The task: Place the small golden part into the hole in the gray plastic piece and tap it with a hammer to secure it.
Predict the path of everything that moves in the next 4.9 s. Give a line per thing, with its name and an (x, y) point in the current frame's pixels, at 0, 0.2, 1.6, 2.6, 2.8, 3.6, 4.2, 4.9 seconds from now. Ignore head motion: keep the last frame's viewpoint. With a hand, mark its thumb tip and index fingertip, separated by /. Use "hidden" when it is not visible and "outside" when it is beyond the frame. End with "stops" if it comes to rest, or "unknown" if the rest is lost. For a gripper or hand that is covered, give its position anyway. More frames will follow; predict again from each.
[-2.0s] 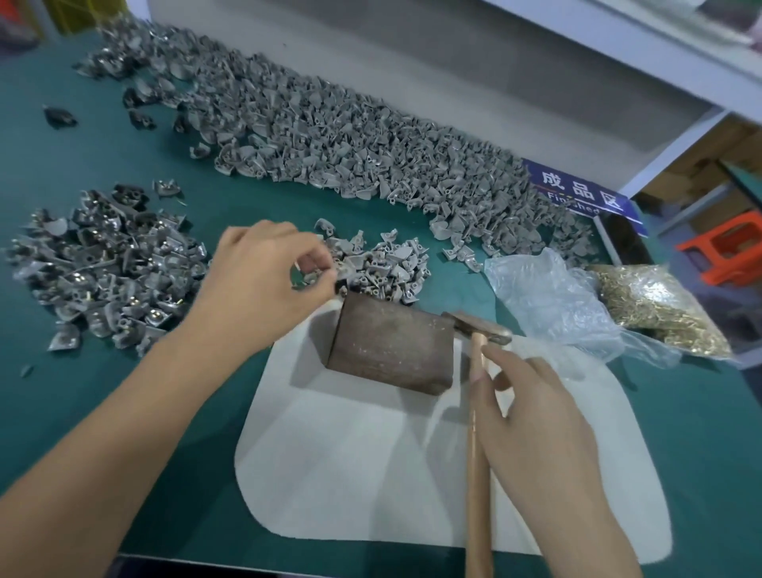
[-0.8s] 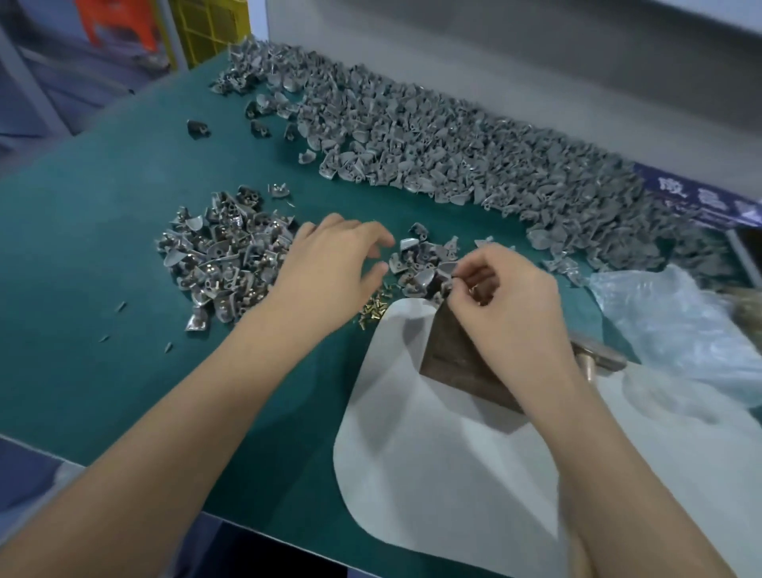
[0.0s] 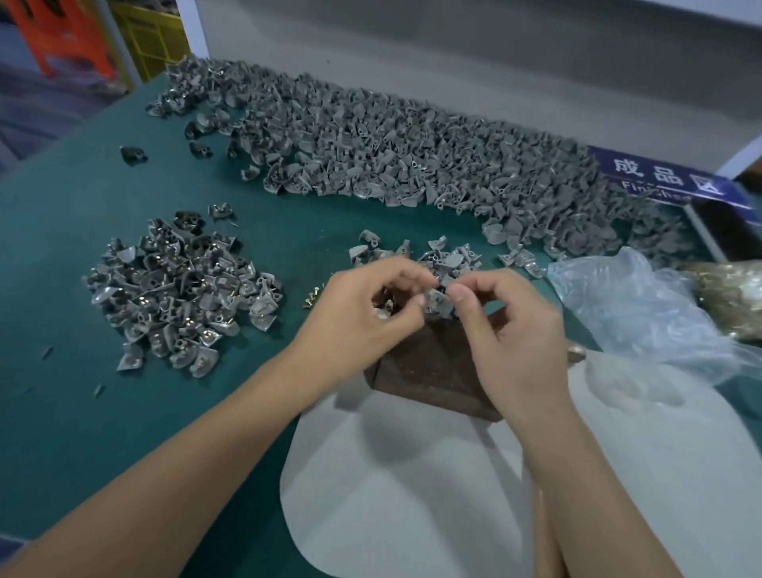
wooden-handled hammer: (542, 507) (542, 507) (542, 507) (542, 507) (542, 507) (523, 430) (503, 416) (523, 396)
gray plastic piece: (438, 304) (433, 307) (434, 301) (437, 304) (453, 332) stops
left hand: (417, 297)/(429, 284) (419, 299)/(430, 290) (426, 304)/(434, 289) (434, 311)/(436, 299) (447, 329)/(445, 322) (436, 337)/(441, 334) (431, 336)/(434, 339) (435, 335)/(434, 336)
right hand: (456, 286)/(452, 288) (447, 298)/(447, 298) (452, 304)/(449, 301) (457, 303)/(450, 292) (555, 336)/(545, 329) (535, 410)/(513, 347) (504, 402)/(492, 343) (525, 412)/(527, 336)

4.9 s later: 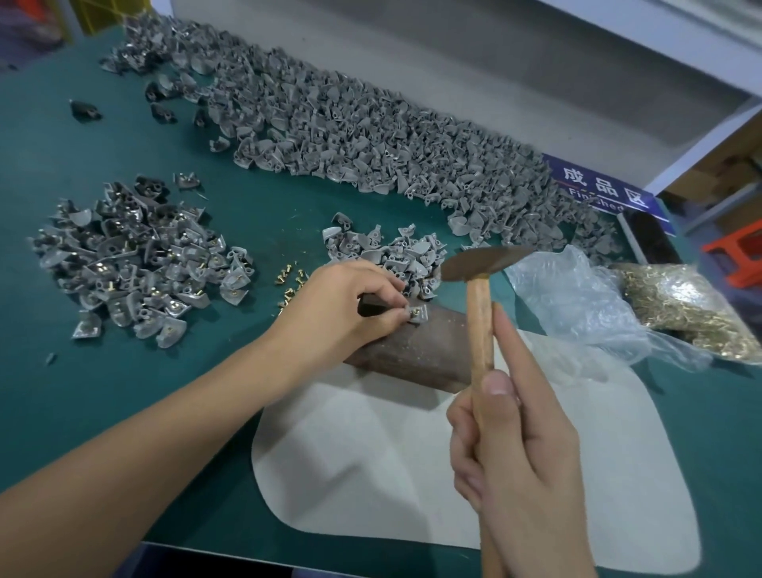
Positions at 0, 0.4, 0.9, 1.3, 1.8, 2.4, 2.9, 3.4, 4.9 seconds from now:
wooden-handled hammer: (482, 364) (491, 367) (491, 362) (492, 371) (464, 380) (480, 376) (484, 368) (480, 375) (485, 481)
gray plastic piece: (418, 315) (418, 313) (418, 312) (418, 313) (415, 315) (420, 315) (420, 315) (420, 315) (245, 277)
left hand: (404, 313)/(403, 315) (406, 316)/(405, 314) (407, 316)/(406, 314) (407, 315)/(408, 312) (408, 314)/(409, 313) (409, 314)/(409, 312) (411, 314)/(409, 314) (409, 315)/(407, 314) (237, 277)/(227, 280)
right hand: (485, 376)/(490, 310) (503, 376)/(503, 309) (496, 353)/(499, 302) (504, 362)/(495, 306) (478, 371)/(473, 316) (490, 376)/(480, 313) (493, 372)/(486, 306) (485, 385)/(481, 317) (478, 339)/(481, 321)

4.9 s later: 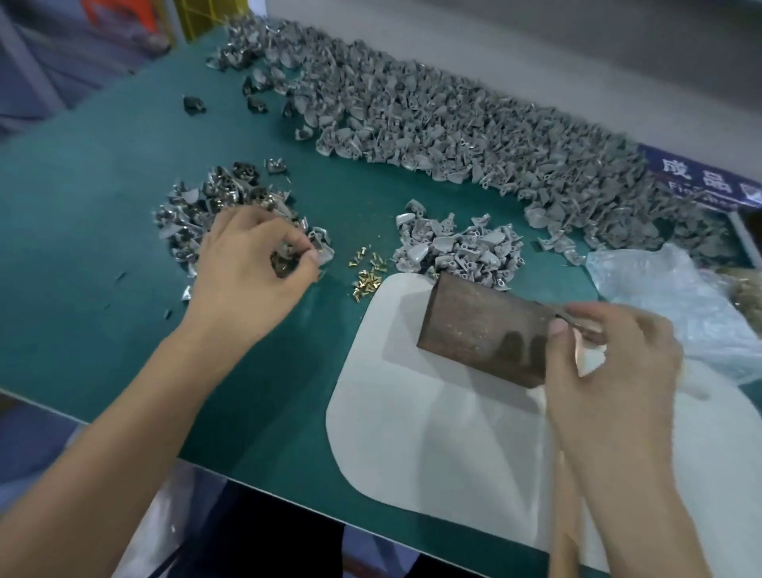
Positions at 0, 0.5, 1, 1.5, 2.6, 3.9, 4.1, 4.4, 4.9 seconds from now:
left hand: (315, 253)/(305, 256) (285, 256)/(276, 241) (353, 248)/(358, 234) (411, 259)/(405, 242) (456, 258)/(461, 247) (463, 268)/(467, 247) (465, 267)/(469, 246) (462, 268)/(468, 250) (463, 273)/(470, 253)
right hand: (555, 331)/(559, 313) (361, 229)/(346, 233) (426, 196)/(416, 199) (515, 234)/(513, 232) (486, 265)/(483, 257) (489, 268)/(484, 263) (488, 269)/(483, 264) (486, 271)/(483, 265) (484, 278)/(481, 278)

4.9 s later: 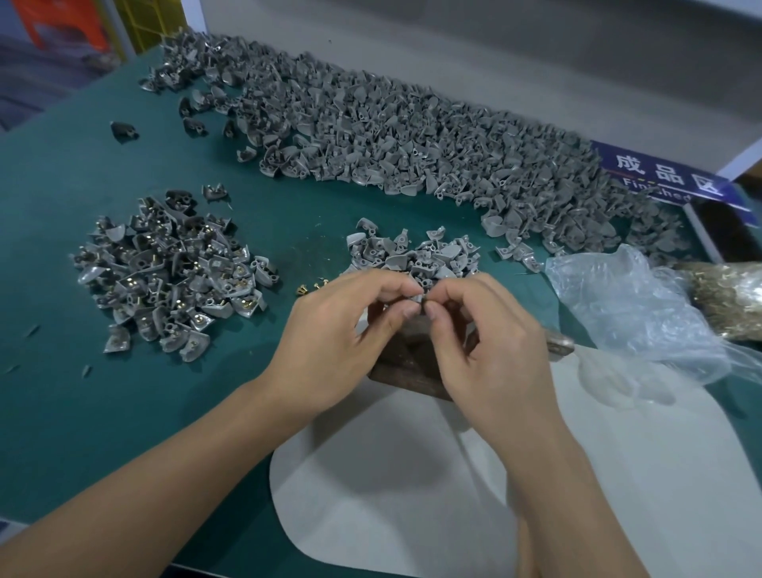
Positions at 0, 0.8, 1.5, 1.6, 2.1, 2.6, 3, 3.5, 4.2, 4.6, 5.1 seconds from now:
wooden-handled hammer: (523, 542) (523, 542) (523, 542) (523, 542) (523, 542) (523, 542) (523, 542) (523, 542) (523, 542) (533, 491) (603, 484)
gray plastic piece: (419, 300) (420, 309) (415, 312) (414, 311) (414, 295) (414, 297) (418, 286) (414, 283) (423, 297) (436, 332) (438, 331)
small golden pin: hidden hidden hidden hidden (417, 294) (417, 296) (421, 286) (415, 279) (423, 293) (436, 328) (439, 327)
left hand: (412, 301)/(417, 280) (410, 311)/(413, 302) (405, 308)/(412, 303) (405, 308)/(410, 301) (408, 295)/(413, 285) (404, 301)/(408, 290) (409, 289)/(410, 278) (399, 272)/(404, 270) (405, 297)/(407, 295) (423, 333)/(424, 327) (425, 331)/(424, 325)
right hand: (435, 304)/(432, 305) (433, 317)/(428, 319) (430, 315)/(425, 317) (430, 314)/(424, 314) (426, 301)/(419, 300) (427, 303)/(417, 309) (431, 293)/(421, 287) (470, 282)/(454, 271) (485, 274)/(459, 268) (528, 401)/(556, 362) (588, 406)/(558, 414)

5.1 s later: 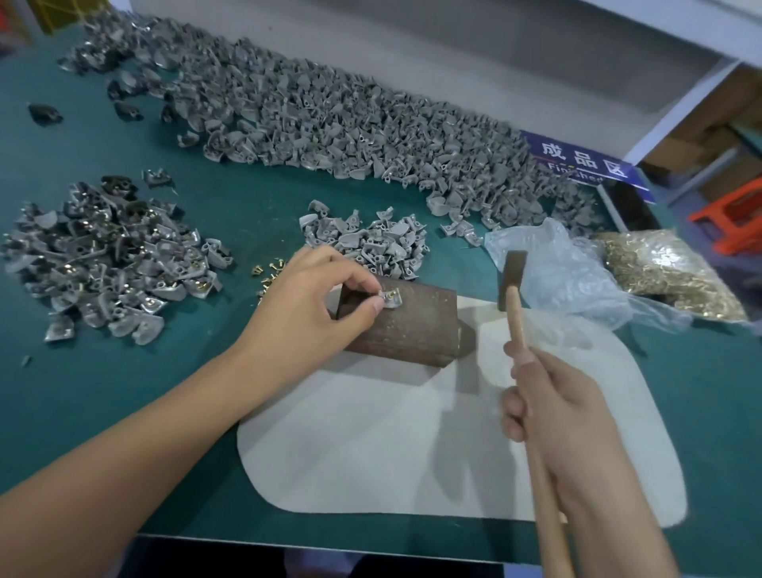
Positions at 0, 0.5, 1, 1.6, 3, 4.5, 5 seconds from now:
wooden-handled hammer: (527, 399) (466, 385) (452, 385) (461, 369) (456, 366) (444, 377) (451, 379)
right hand: (522, 354)/(498, 364) (471, 378)/(431, 354) (461, 382)/(414, 353) (468, 381)/(418, 347) (461, 375)/(417, 345) (454, 382)/(408, 355) (458, 381)/(413, 350)

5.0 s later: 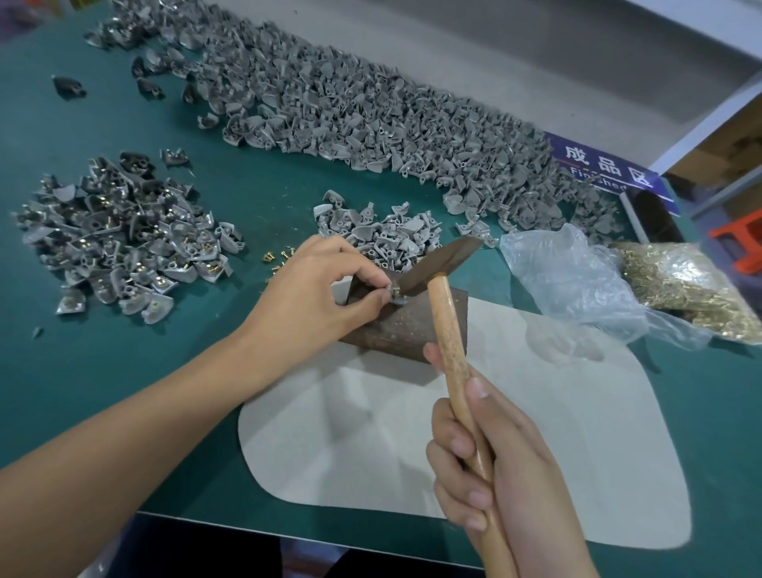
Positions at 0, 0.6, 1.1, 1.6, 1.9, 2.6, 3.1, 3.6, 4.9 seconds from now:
wooden-handled hammer: (458, 379) (455, 380) (473, 368) (470, 364) (462, 366) (460, 366) (458, 373) (472, 360) (468, 366)
right hand: (466, 382)/(421, 347) (465, 383)/(422, 349) (483, 387)/(433, 344) (480, 379)/(429, 344) (463, 379)/(424, 343) (473, 376)/(423, 346) (470, 382)/(424, 346) (475, 377)/(430, 338) (476, 377)/(430, 340)

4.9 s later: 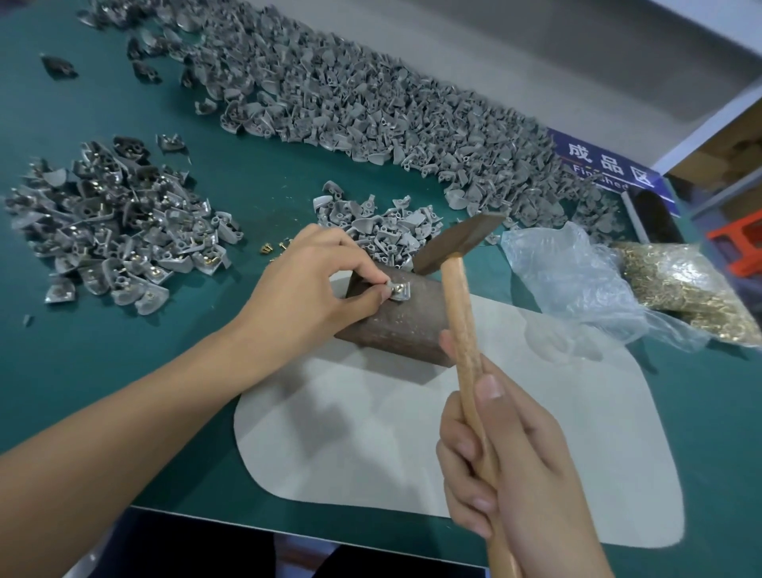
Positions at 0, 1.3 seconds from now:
wooden-handled hammer: (469, 364) (518, 373)
right hand: (477, 375)/(431, 337) (510, 379)/(487, 354)

